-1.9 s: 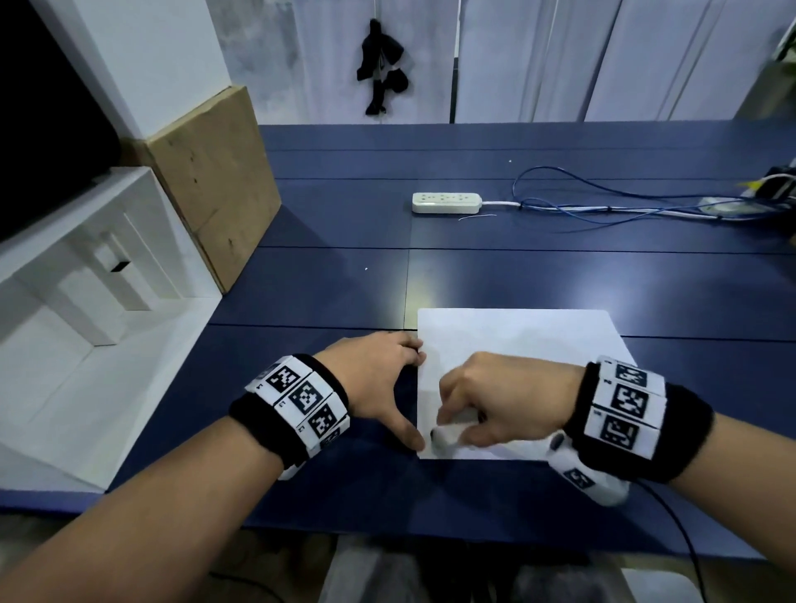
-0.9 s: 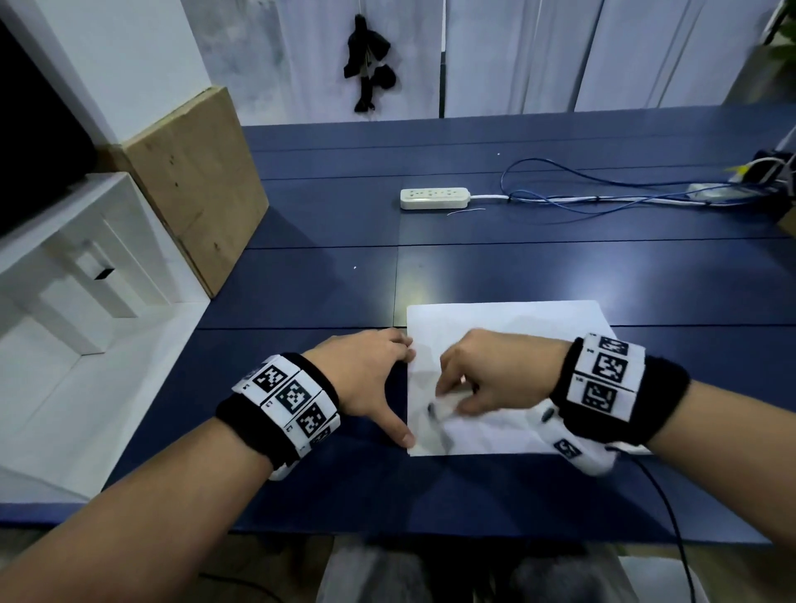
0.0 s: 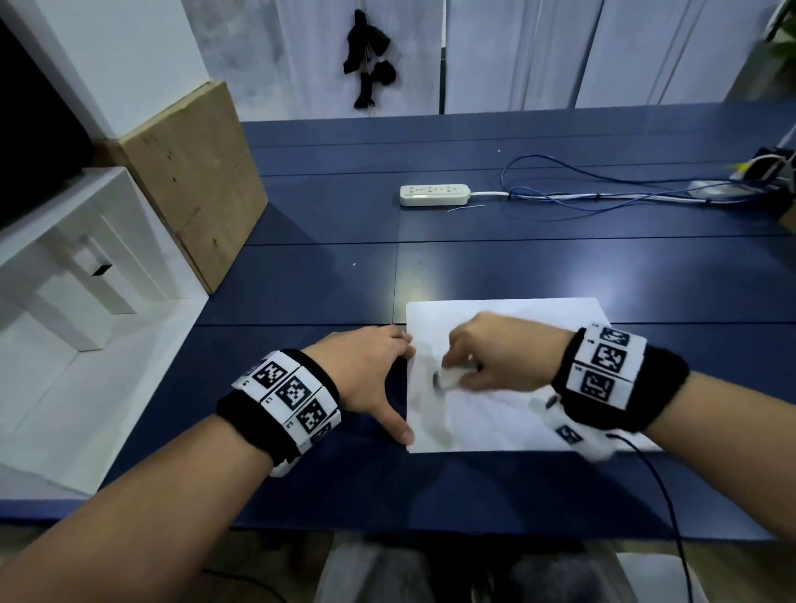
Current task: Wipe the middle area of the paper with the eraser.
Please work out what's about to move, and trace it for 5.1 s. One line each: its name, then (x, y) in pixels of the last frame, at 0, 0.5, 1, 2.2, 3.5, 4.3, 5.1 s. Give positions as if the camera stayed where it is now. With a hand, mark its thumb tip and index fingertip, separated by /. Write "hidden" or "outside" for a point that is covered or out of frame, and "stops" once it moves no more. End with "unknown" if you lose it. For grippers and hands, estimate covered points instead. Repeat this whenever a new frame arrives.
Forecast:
small white eraser: (449, 378) (455, 360) (459, 365) (463, 357) (462, 352) (467, 363) (465, 379)
right hand: (459, 384)/(454, 378) (465, 365)/(471, 363) (464, 371)/(480, 369) (466, 362)/(476, 362) (463, 356)/(473, 353) (467, 370)/(475, 367) (461, 388)/(472, 385)

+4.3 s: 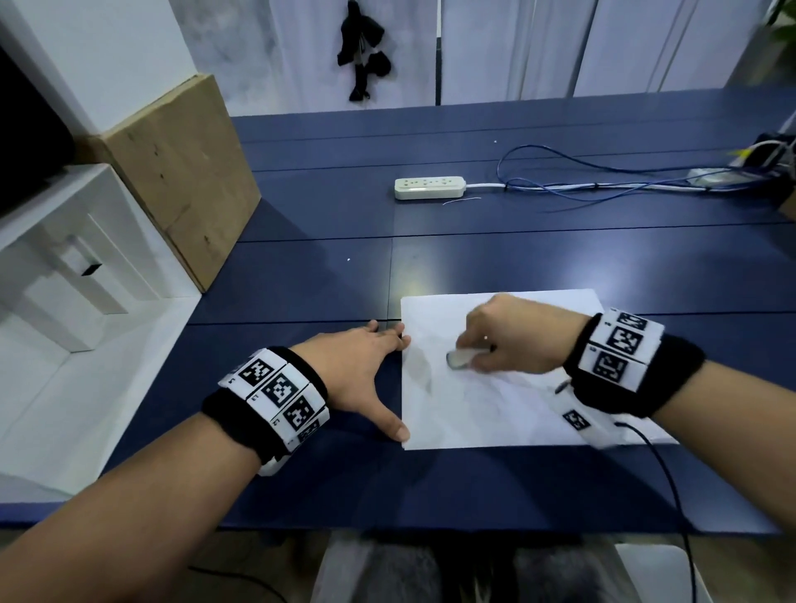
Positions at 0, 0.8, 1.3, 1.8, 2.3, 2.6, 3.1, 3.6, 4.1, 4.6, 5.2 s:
small white eraser: (461, 358) (459, 375) (466, 354) (473, 362) (469, 386) (470, 352) (475, 372) (482, 415) (484, 416) (480, 390) (483, 368)
right hand: (461, 366)/(470, 362) (456, 384)/(467, 380) (463, 355)/(472, 356) (465, 365)/(478, 363) (467, 390)/(474, 388) (466, 351)/(482, 352) (472, 374)/(490, 374) (482, 417)/(478, 412) (485, 425)/(473, 415) (475, 397)/(479, 388) (486, 370)/(505, 366)

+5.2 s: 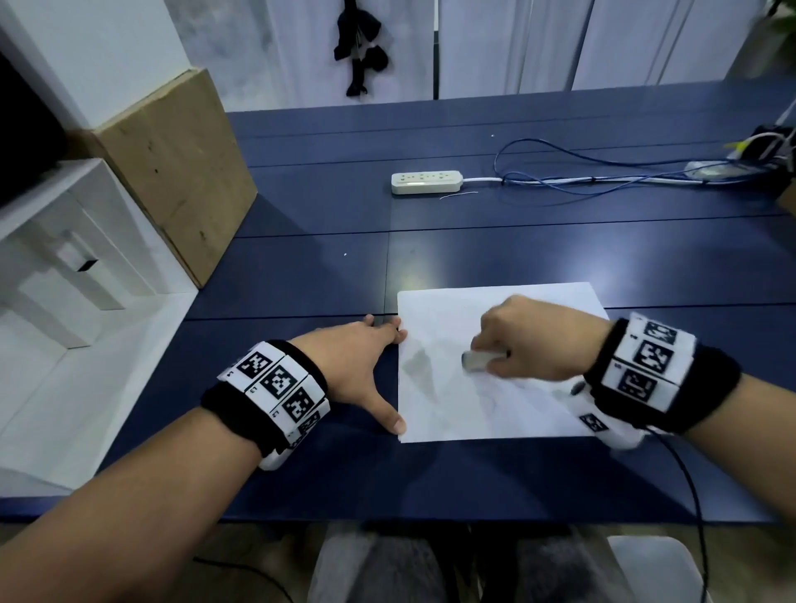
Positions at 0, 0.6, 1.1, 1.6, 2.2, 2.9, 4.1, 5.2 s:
small white eraser: (478, 361) (476, 397) (473, 353) (479, 401) (484, 404) (483, 345) (484, 354) (495, 407)
left hand: (403, 434)/(402, 328) (403, 433)/(402, 328) (403, 433)/(402, 328) (404, 416)/(404, 320) (419, 414)/(419, 351) stops
right hand: (481, 362)/(500, 359) (474, 398)/(478, 393) (466, 355)/(495, 356) (473, 407)/(500, 401) (494, 407)/(490, 403) (479, 346)/(516, 347) (480, 360)/(505, 364) (506, 410)/(498, 407)

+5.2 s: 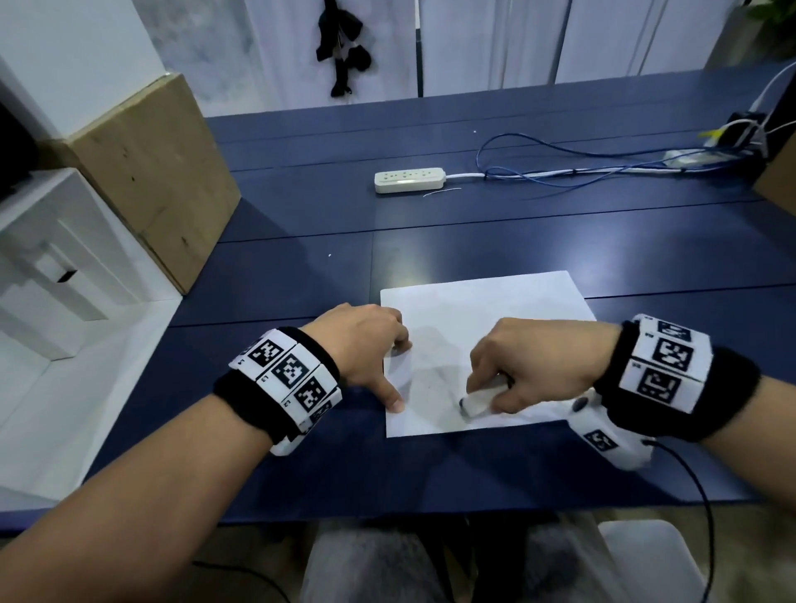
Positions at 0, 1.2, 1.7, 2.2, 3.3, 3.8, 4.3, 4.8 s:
small white eraser: (479, 402) (485, 399) (484, 411) (481, 369) (494, 403) (486, 372) (485, 338) (487, 352)
right hand: (490, 404)/(483, 401) (493, 401)/(491, 399) (498, 416)/(486, 413) (477, 373)/(505, 369) (495, 412)/(505, 411) (479, 375)/(511, 370) (481, 338)/(516, 343) (500, 351)/(510, 355)

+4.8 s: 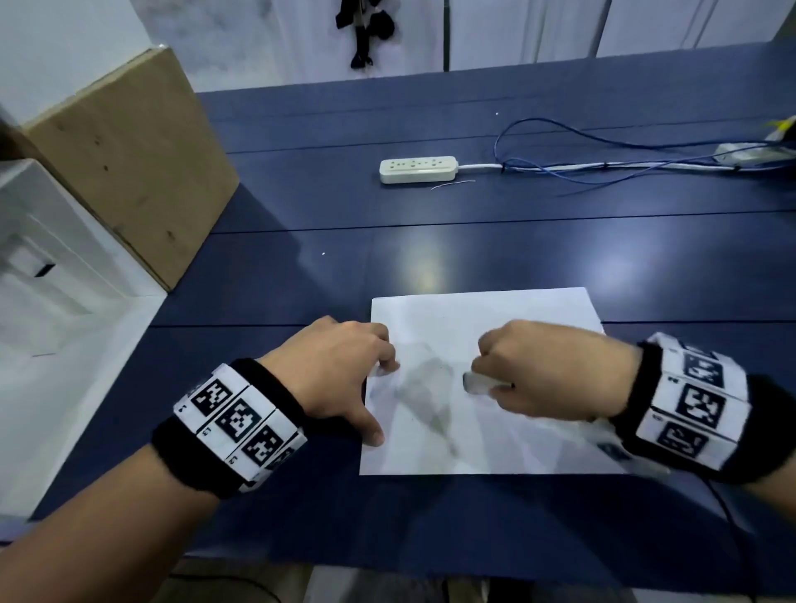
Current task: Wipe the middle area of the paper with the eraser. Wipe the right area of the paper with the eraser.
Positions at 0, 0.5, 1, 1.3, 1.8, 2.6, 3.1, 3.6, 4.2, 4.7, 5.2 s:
small white eraser: (480, 383) (486, 450) (555, 337) (511, 319) (501, 348) (494, 338) (496, 302) (500, 313) (504, 338) (512, 297) (516, 298)
left hand: (385, 444)/(388, 374) (378, 445)/(391, 371) (391, 406)/(405, 355) (467, 357)/(460, 306) (461, 372)/(454, 318) (464, 371)/(456, 316) (462, 372)/(452, 320) (462, 371)/(453, 318) (463, 370)/(451, 320) (465, 370)/(456, 317) (464, 370)/(457, 316)
right hand: (494, 384)/(506, 388) (501, 454)/(514, 449) (562, 345)/(550, 340) (518, 326)/(506, 314) (514, 354)/(504, 349) (503, 342)/(501, 341) (495, 304)/(513, 305) (511, 320)/(518, 317) (518, 335)/(510, 336) (519, 302)/(534, 302) (518, 301)/(526, 300)

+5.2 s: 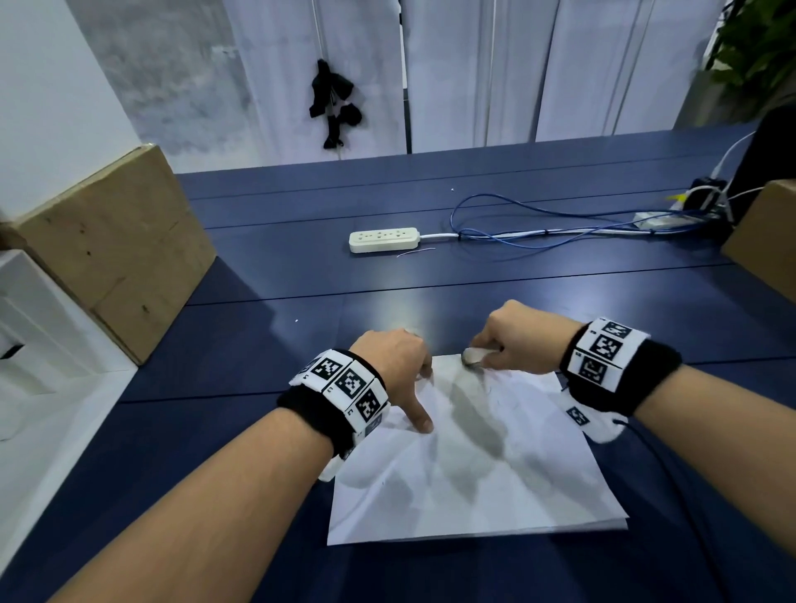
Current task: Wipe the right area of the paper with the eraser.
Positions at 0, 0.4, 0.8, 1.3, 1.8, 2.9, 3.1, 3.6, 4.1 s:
small white eraser: (475, 356) (473, 360) (474, 354) (480, 385) (484, 405) (480, 357) (482, 404) (484, 396) (478, 362)
left hand: (432, 428)/(423, 375) (432, 429)/(423, 377) (432, 427)/(425, 373) (432, 429)/(428, 375) (433, 428)/(428, 373) (436, 431)/(449, 370) (447, 425)/(450, 366) (447, 425)/(448, 369) (445, 425)/(447, 374)
right hand: (477, 358)/(485, 357) (484, 359)/(480, 362) (479, 353)/(485, 361) (496, 386)/(477, 386) (501, 405)/(479, 404) (484, 355)/(484, 360) (498, 404)/(476, 401) (502, 389)/(477, 388) (488, 363)/(475, 363)

